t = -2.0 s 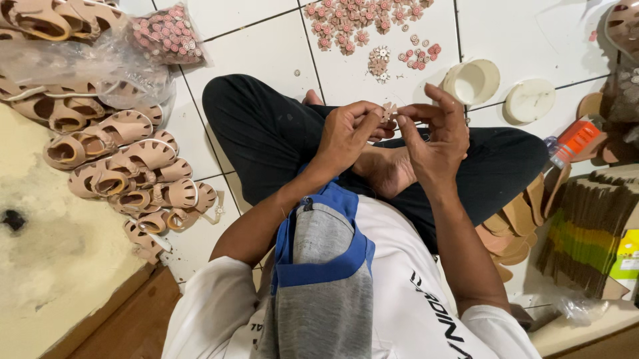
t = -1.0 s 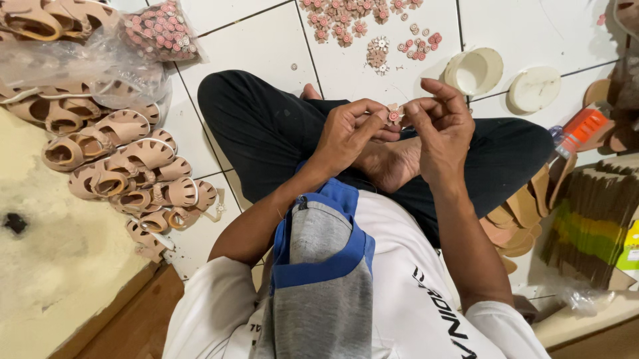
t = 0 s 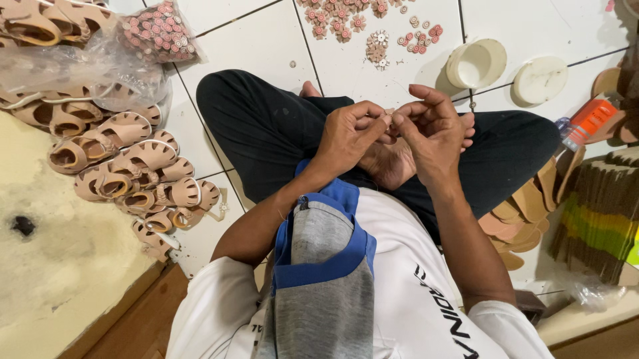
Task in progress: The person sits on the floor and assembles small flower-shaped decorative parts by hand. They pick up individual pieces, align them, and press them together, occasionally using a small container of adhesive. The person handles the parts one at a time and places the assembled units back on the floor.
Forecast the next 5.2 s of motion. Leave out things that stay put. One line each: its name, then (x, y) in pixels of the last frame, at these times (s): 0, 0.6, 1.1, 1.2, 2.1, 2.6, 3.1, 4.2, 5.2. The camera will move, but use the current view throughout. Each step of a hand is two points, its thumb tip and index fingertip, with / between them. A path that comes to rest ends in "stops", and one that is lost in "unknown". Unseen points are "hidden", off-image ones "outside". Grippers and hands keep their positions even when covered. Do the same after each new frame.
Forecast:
pink layered flower ornament: (390, 118) (389, 121) (390, 118) (388, 118) (387, 110) (385, 108) (344, 47) hidden hidden
pale pink flower-shaped cutout: hidden hidden hidden hidden hidden hidden hidden (380, 36) (368, 71)
left hand: (388, 119)/(392, 120) (386, 119)/(387, 122) (382, 116)/(383, 119) (384, 118)/(385, 120) (386, 113)/(384, 116) (381, 109)/(380, 110) (341, 43)/(343, 46) (381, 32)/(381, 20) (363, 68)/(365, 67)
right hand: (398, 117)/(412, 89) (395, 120)/(411, 90) (397, 118)/(410, 88) (394, 119)/(408, 88) (393, 114)/(406, 87) (389, 110)/(402, 83) (415, 107)/(427, 86) (410, 96)/(414, 82) (467, 69)/(500, 36)

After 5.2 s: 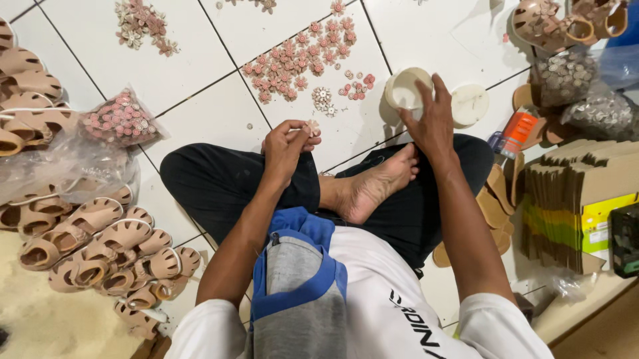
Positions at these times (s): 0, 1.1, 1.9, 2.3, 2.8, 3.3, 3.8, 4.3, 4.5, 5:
pale pink flower-shaped cutout: (313, 129) (337, 143) (341, 161) (343, 161) (341, 161) (332, 157) (326, 154) (303, 145) (299, 143) (322, 153)
left hand: (307, 128)/(309, 126) (328, 143)/(333, 142) (329, 160)/(341, 161) (331, 163)/(343, 162) (329, 159)/(340, 161) (321, 154)/(332, 156) (316, 154)/(324, 155) (290, 144)/(301, 146) (286, 142)/(299, 145) (306, 153)/(321, 155)
right hand: (398, 112)/(417, 82) (367, 138)/(371, 125) (345, 172)/(345, 168) (346, 169)/(342, 165) (342, 173)/(348, 169) (343, 170)/(343, 160) (341, 159)/(346, 146) (332, 87)/(328, 72) (335, 90)/(330, 77) (358, 144)/(368, 126)

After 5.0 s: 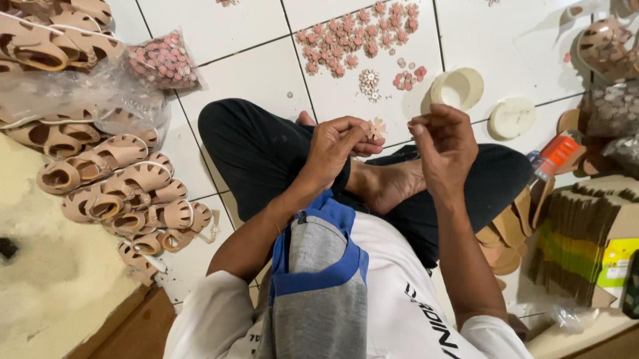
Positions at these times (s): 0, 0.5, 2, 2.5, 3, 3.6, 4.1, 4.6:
pale pink flower-shaped cutout: (376, 128) (386, 145) (387, 153) (392, 152) (382, 147) (341, 60) hidden hidden
small pink flower center piece: (411, 125) (390, 148) (389, 153) (392, 152) (382, 147) hidden hidden hidden
left hand: (362, 124)/(374, 130) (374, 142)/(383, 144) (385, 154)/(390, 153) (383, 149)/(384, 149) (373, 143)/(375, 144) (346, 38)/(342, 43) (369, 61)/(370, 55) (383, 66)/(383, 63)
right hand: (415, 126)/(432, 108) (397, 152)/(423, 130) (398, 152)/(413, 127) (402, 152)/(414, 127) (390, 149)/(411, 122) (396, 132)/(402, 117) (401, 125)/(404, 112) (402, 125)/(406, 110)

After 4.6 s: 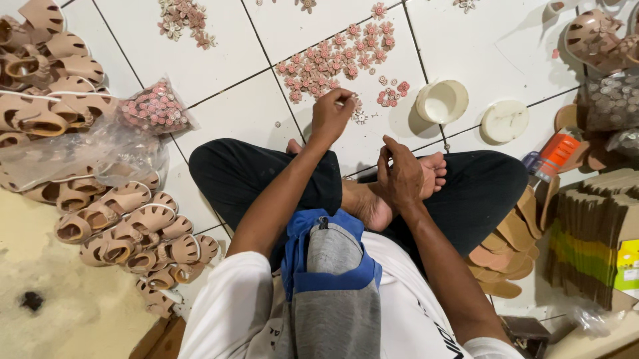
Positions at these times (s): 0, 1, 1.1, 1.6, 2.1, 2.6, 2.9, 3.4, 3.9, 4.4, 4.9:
pale pink flower-shaped cutout: (354, 102) (333, 153) (336, 150) (371, 159) (373, 167) (374, 163) (376, 163) (376, 161) (365, 160) (361, 157) (368, 160)
left hand: (358, 95)/(358, 92) (333, 151)/(335, 151) (337, 150)/(340, 149) (365, 168)/(370, 165) (364, 178)/(373, 180) (362, 175)/(371, 176) (363, 177)/(374, 177) (362, 174)/(372, 174) (354, 167)/(362, 170) (350, 164)/(357, 166) (355, 169)/(365, 169)
right hand: (384, 151)/(386, 137) (422, 113)/(439, 102) (426, 113)/(442, 108) (381, 167)/(392, 145) (376, 182)/(387, 159) (375, 189)/(377, 186) (376, 187)/(375, 183) (373, 186)/(376, 181) (419, 123)/(439, 109) (428, 127)/(441, 125) (366, 183)/(368, 176)

